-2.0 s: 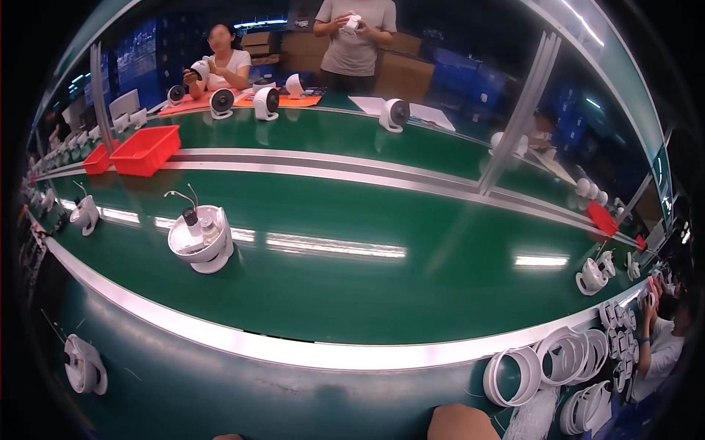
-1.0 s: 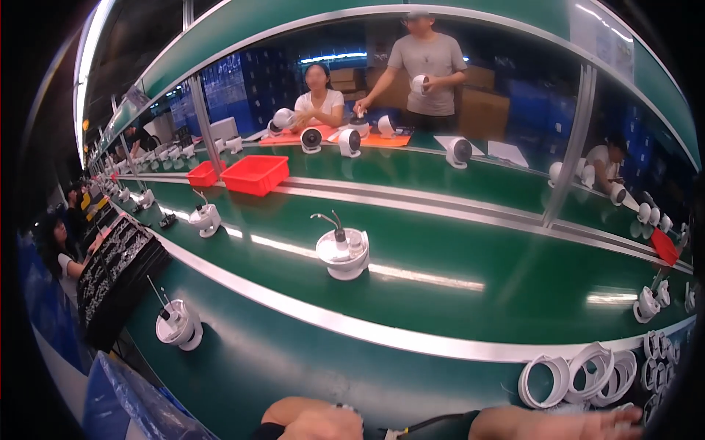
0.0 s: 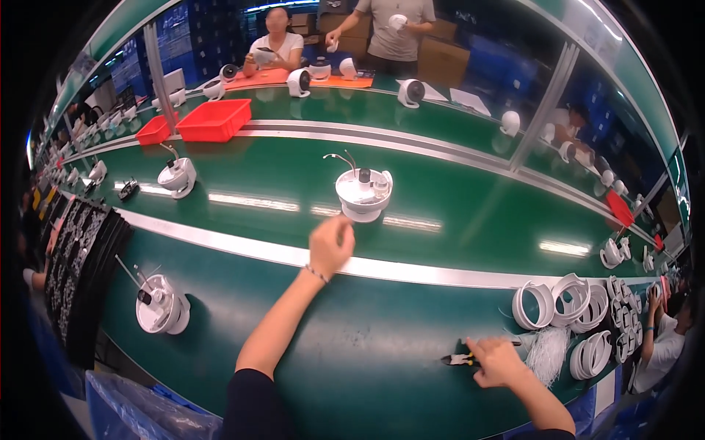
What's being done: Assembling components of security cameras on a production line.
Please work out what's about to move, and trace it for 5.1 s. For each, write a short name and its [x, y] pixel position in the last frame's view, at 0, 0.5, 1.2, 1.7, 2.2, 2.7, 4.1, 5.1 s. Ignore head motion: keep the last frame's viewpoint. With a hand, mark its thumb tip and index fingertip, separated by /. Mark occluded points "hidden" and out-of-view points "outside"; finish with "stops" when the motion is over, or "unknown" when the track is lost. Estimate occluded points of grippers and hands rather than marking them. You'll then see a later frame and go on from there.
black and yellow cutting pliers: [469, 359] [426, 157] [394, 170] [392, 175] [446, 111] [407, 196] [331, 248] hidden
white camera housing with wires: [176, 177] [176, 177] [176, 177] [176, 177] [176, 177] [189, 179] [310, 274] [372, 292]
left hand: [344, 223]/[345, 219] [346, 182]/[341, 183] [355, 188]/[347, 183] [366, 176]/[360, 173] [410, 239]/[416, 233] [207, 189]/[197, 166] [290, 269]/[295, 257] [406, 390]/[436, 377]
right hand: [479, 368]/[470, 341] [440, 164]/[432, 147] [411, 170]/[401, 163] [411, 175]/[402, 170] [442, 124]/[443, 114] [418, 195]/[401, 178] [350, 236]/[349, 231] [374, 409]/[377, 394]

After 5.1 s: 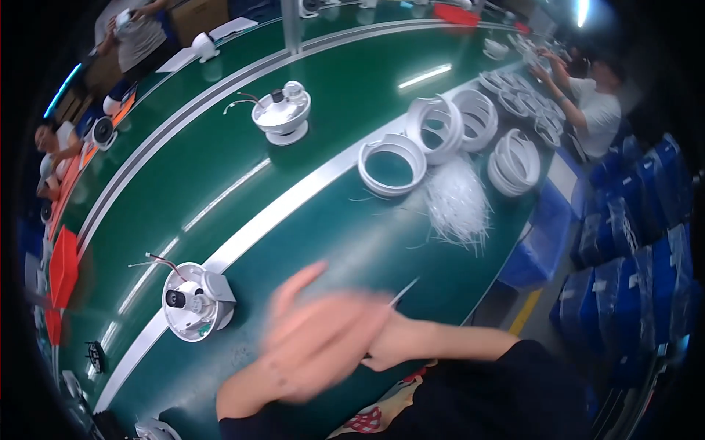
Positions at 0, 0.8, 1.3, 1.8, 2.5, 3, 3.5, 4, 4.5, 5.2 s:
white camera housing with wires: [197, 300] [175, 310] [135, 255] stops
white plastic ring: [391, 165] [391, 165] [391, 165] [391, 165] [391, 165] [342, 190] [196, 305] [192, 308] [191, 309] [199, 310]
left hand: [335, 347]/[342, 319] [175, 320]/[171, 308] [151, 242]/[150, 241] [191, 282]/[160, 281] [181, 295]/[153, 287] [180, 297]/[155, 287] [177, 306]/[176, 292] [189, 307]/[172, 297] [177, 310]/[171, 297] [197, 312]/[171, 298]
right hand: [358, 352]/[347, 338] [309, 361]/[261, 321] outside unknown

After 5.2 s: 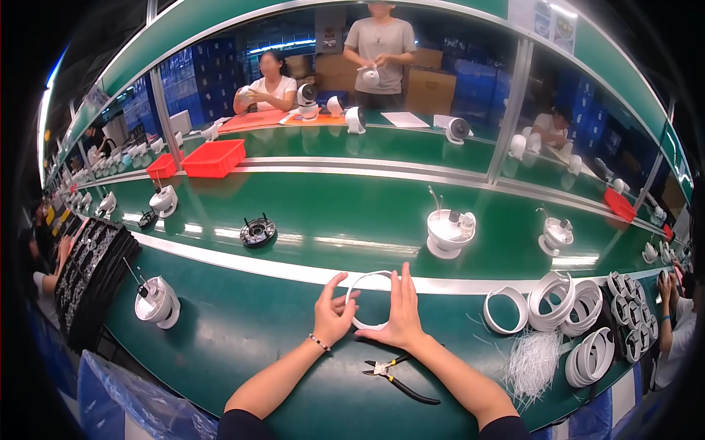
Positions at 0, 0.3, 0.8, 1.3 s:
white plastic ring: [373, 300] [381, 302] [383, 287] [382, 299]
left hand: [352, 301]/[342, 274] [363, 305]/[364, 291] [371, 308]/[366, 295] [271, 238]/[255, 223]
right hand: [362, 329]/[396, 272] [365, 329]/[405, 275] [369, 313]/[408, 262] [365, 330]/[409, 274]

